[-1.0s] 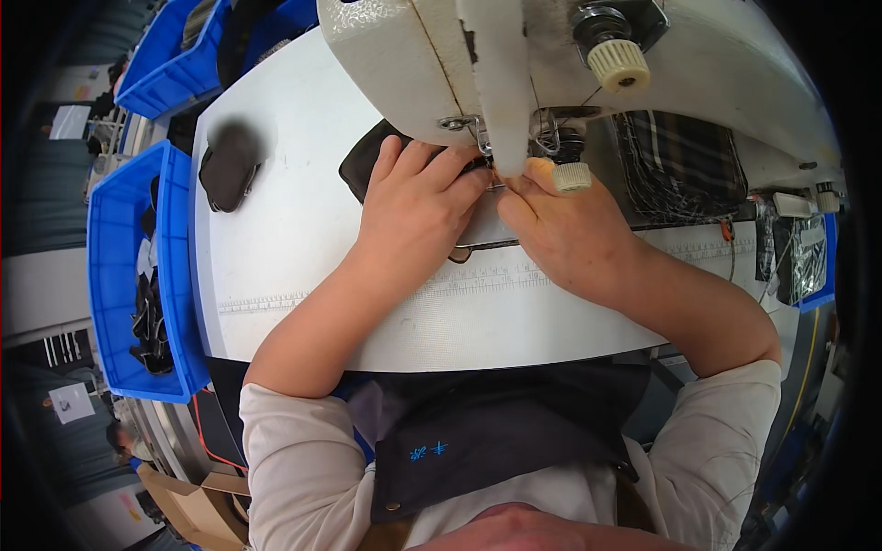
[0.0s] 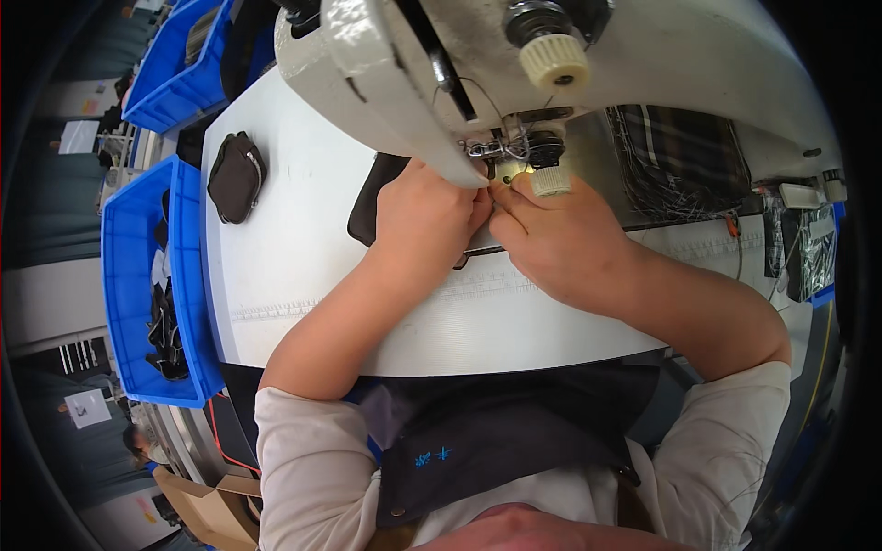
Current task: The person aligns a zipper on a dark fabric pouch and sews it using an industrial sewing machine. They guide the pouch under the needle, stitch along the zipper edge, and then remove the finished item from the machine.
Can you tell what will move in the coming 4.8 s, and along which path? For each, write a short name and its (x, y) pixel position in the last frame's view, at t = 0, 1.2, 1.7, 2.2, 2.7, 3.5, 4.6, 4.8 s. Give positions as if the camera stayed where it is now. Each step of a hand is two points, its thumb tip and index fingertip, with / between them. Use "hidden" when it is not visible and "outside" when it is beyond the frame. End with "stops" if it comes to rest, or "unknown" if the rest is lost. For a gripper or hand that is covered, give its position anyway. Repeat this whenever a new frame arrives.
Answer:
dark fabric zipper pouch: (415, 197) (418, 196) (419, 203) (430, 210) (438, 214) (438, 202) (443, 197) (441, 187)
left hand: (476, 196)/(474, 170) (471, 208)/(489, 187) (471, 202)/(491, 178) (482, 207)/(486, 182) (481, 215)/(493, 183) (468, 262)/(480, 235) (487, 246)/(494, 220) (488, 236)/(493, 209)
right hand: (520, 239)/(513, 224) (532, 202)/(517, 183) (537, 200)/(516, 172) (535, 210)/(518, 187) (523, 237)/(513, 224) (524, 247)/(512, 227) (525, 237)/(534, 241) (527, 233)/(521, 224)

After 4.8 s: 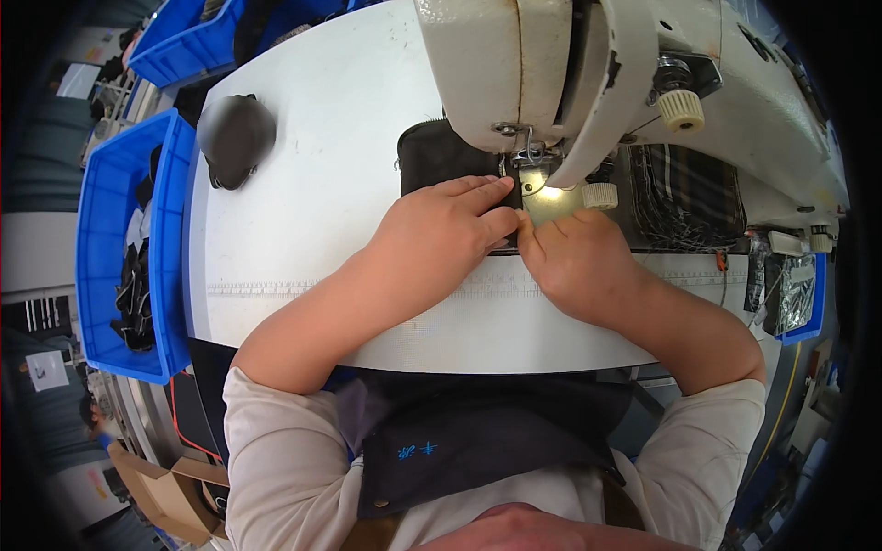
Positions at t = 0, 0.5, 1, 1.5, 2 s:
dark fabric zipper pouch: (459, 183) (457, 162) (454, 158) (458, 146) (158, 174)
left hand: (499, 238)/(508, 213) (495, 215)/(502, 196) (497, 215)/(499, 193) (496, 202)/(494, 181) (125, 200)/(132, 185)
right hand: (535, 241)/(530, 232) (539, 230)/(523, 203) (532, 227)/(523, 199) (527, 213)/(520, 185) (522, 197)/(520, 179)

